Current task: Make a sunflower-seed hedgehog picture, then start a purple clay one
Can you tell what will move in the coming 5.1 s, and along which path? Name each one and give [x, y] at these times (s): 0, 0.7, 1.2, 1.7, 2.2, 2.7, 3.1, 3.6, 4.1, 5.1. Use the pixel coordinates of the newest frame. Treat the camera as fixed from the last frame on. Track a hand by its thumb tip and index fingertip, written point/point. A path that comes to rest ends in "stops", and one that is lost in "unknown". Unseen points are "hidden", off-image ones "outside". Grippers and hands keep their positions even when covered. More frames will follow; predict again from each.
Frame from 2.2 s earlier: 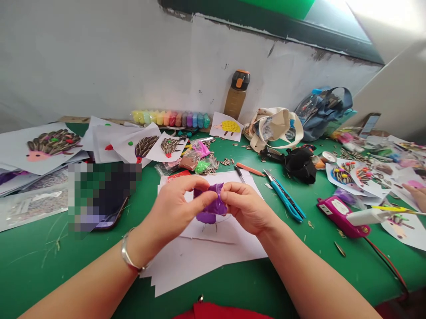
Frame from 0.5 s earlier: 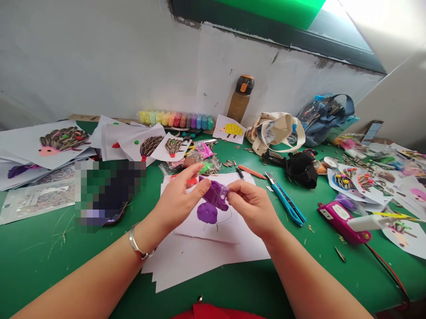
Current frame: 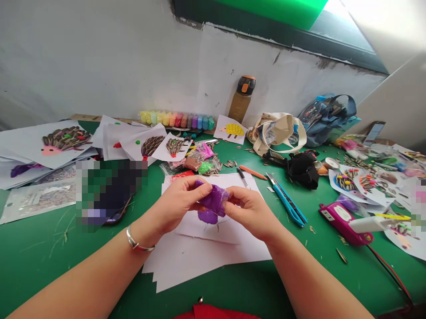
small plastic bag of purple clay: [213, 198] [209, 201] [208, 198] [210, 196] [204, 184] [208, 184] [212, 185] [212, 188] [213, 193] [213, 197]
left hand: [217, 184]/[211, 192] [217, 188]/[215, 183] [216, 190]/[213, 175] [215, 191]/[213, 175] [208, 180]/[205, 167] [215, 184]/[208, 165] [218, 185]/[214, 169] [218, 187]/[217, 179] [219, 186]/[216, 190] [219, 182]/[218, 194]
right hand: [221, 205]/[217, 204] [220, 206]/[219, 213] [224, 199]/[217, 204] [230, 194]/[225, 197] [222, 202]/[213, 189] [220, 195]/[213, 180] [225, 193]/[222, 183] [224, 200]/[218, 186] [225, 196]/[224, 182] [223, 200]/[217, 186]

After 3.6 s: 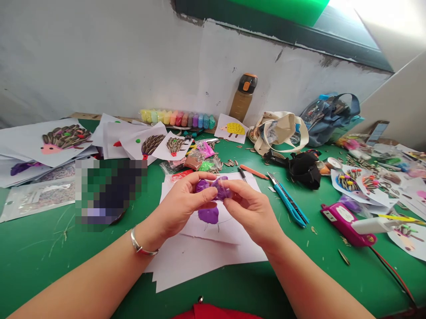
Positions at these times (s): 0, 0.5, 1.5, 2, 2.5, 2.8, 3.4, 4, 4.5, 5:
small plastic bag of purple clay: [212, 188] [214, 193] [214, 197] [214, 205] [216, 205] [210, 192] [209, 195] [212, 193] [212, 197] [211, 201]
left hand: [219, 187]/[217, 179] [220, 186]/[217, 190] [219, 182]/[219, 193] [224, 193]/[219, 206] [221, 192]/[220, 202] [213, 180]/[213, 190] [213, 179]/[212, 189] [215, 182]/[215, 190] [216, 184]/[215, 193] [217, 184]/[214, 195]
right hand: [225, 200]/[218, 186] [226, 196]/[224, 181] [224, 199]/[218, 186] [222, 198]/[220, 195] [223, 200]/[223, 192] [222, 199]/[222, 186] [218, 208]/[218, 196] [215, 205]/[212, 186] [217, 206]/[213, 199] [216, 210]/[211, 206]

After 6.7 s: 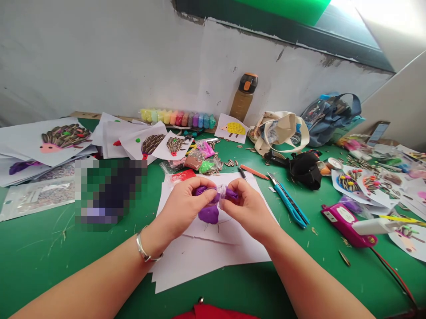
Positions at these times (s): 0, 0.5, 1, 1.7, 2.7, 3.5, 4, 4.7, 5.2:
small plastic bag of purple clay: [209, 193] [207, 189] [205, 188] [174, 170] hidden [159, 172] stops
small piece of purple clay: [231, 194] [246, 181] [233, 185] [231, 182] [222, 185] [210, 192] [203, 198] hidden hidden
left hand: [218, 190]/[217, 189] [217, 183]/[213, 183] [212, 180]/[210, 178] [184, 163]/[182, 161] [183, 162]/[186, 159] [200, 180]/[208, 179] [205, 184]/[211, 181] [201, 178]/[225, 184] [185, 171]/[224, 177]
right hand: [221, 201]/[230, 198] [237, 185]/[240, 182] [228, 187]/[229, 184] [228, 185]/[229, 178] [218, 185]/[221, 177] [200, 209]/[193, 197] [207, 202]/[199, 189] [212, 192]/[210, 171] [174, 246]/[184, 183]

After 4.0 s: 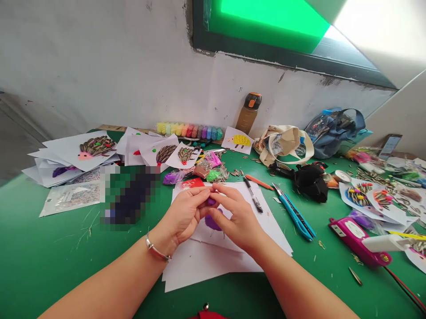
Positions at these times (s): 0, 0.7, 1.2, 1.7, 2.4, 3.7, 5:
small piece of purple clay: [212, 203] hidden hidden hidden [219, 208] [224, 199] [225, 207]
left hand: [214, 191]/[219, 188] [211, 185]/[232, 191] [198, 178]/[231, 184] [202, 180]/[232, 184] [212, 188]/[230, 197] [227, 196]/[224, 208] [229, 208]/[224, 198]
right hand: [215, 207]/[209, 195] [220, 198]/[218, 179] [187, 243]/[196, 188] [192, 234]/[200, 185] [227, 192]/[225, 177] [221, 200]/[228, 212] [224, 201]/[229, 210]

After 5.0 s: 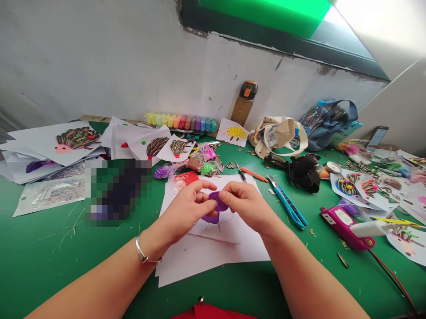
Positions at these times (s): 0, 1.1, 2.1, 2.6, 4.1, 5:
small piece of purple clay: [219, 200] [219, 202] [220, 199] [219, 203] [228, 206] [227, 208]
left hand: [223, 201]/[218, 191] [223, 195]/[218, 208] [220, 192]/[218, 190] [224, 202]/[221, 199] [214, 195]/[218, 196] [213, 208]/[221, 207]
right hand: [218, 194]/[223, 203] [218, 189]/[224, 205] [218, 190]/[223, 198] [217, 192]/[219, 198] [228, 207]/[233, 215] [232, 208]/[227, 200]

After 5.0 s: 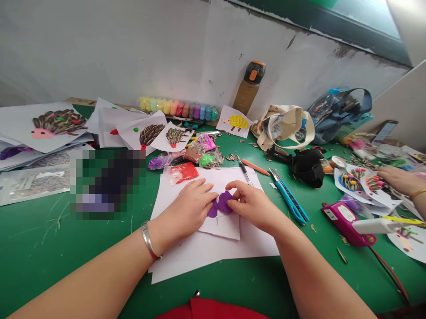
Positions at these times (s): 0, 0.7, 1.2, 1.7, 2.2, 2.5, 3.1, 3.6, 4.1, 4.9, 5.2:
left hand: [210, 202]/[219, 201] [205, 199]/[219, 196] [206, 196]/[219, 192] [204, 202]/[220, 199] [206, 201]/[219, 199] [206, 204]/[220, 200] [206, 204]/[220, 199] [201, 206]/[222, 197] stops
right hand: [231, 203]/[225, 194] [228, 204]/[219, 197] [227, 203]/[218, 197] [227, 201]/[218, 196] [227, 201]/[223, 194] [229, 200]/[224, 196] [229, 198]/[223, 199] [239, 201]/[226, 201] [238, 204]/[224, 204] [237, 204]/[219, 202] [239, 202]/[221, 199]

